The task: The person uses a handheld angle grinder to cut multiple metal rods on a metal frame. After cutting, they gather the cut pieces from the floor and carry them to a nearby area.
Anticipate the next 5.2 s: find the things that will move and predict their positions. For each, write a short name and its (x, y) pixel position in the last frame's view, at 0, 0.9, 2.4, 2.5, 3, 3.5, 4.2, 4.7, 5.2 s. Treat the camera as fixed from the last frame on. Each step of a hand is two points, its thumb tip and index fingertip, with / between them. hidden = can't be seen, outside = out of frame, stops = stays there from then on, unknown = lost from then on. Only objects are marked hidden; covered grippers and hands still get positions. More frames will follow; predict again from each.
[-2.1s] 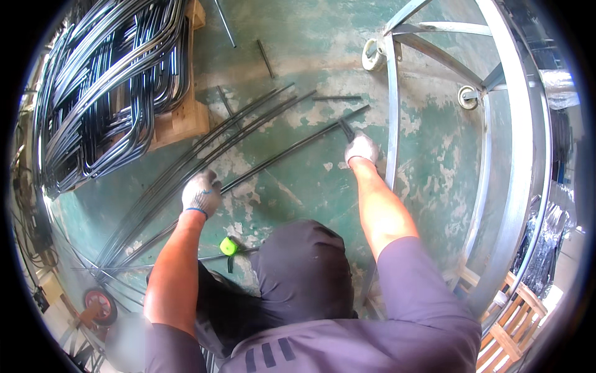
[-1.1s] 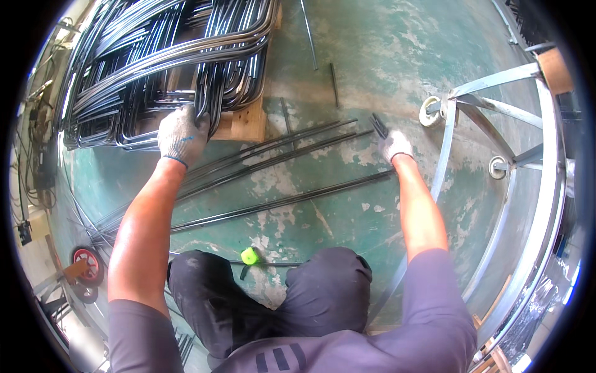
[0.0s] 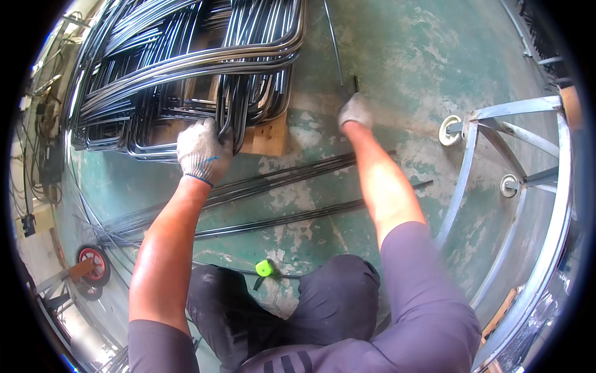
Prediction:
bundle of short metal rods: (346, 98) (423, 276) (303, 320) (307, 315) (242, 331) hidden hidden hidden hidden
green tape measure: (264, 269) (264, 269) (264, 269) (258, 240) (179, 287) hidden hidden hidden hidden
left hand: (225, 133)/(213, 132) (234, 203)/(230, 182) (276, 243)/(259, 249) (266, 237)/(257, 240) (194, 292)/(203, 289) unknown
right hand: (345, 108)/(349, 106) (440, 236)/(434, 246) (296, 301)/(299, 301) (296, 303)/(301, 301) (232, 304)/(235, 314) unknown

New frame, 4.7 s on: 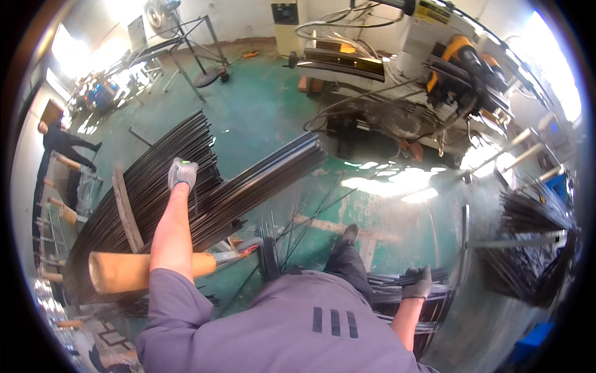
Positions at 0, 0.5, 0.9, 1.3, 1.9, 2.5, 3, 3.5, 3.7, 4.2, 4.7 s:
bundle of short metal rods: (414, 278) (399, 117) (329, 62) (285, 51) (214, 56) (173, 62) (122, 94) (111, 106) (105, 109) (85, 113) (87, 113)
green tape measure: (185, 163) (181, 188) (184, 184) (187, 179) (187, 179) hidden hidden hidden hidden hidden hidden
left hand: (190, 165)/(182, 165) (193, 188)/(181, 184) (191, 196)/(181, 199) (172, 137)/(167, 140) (200, 125)/(202, 127) (138, 107)/(140, 111) (146, 163)/(148, 167) (95, 149)/(96, 153) (69, 126)/(69, 125) (59, 110)/(58, 109) (56, 114)/(56, 112)
right hand: (428, 262)/(421, 267) (396, 107)/(396, 112) (321, 59)/(322, 61) (277, 47)/(279, 49) (209, 51)/(211, 54) (169, 57)/(170, 59) (118, 93)/(119, 94) (108, 107)/(110, 107) (103, 108)/(104, 110) (84, 113)/(84, 114) (86, 112)/(87, 113)

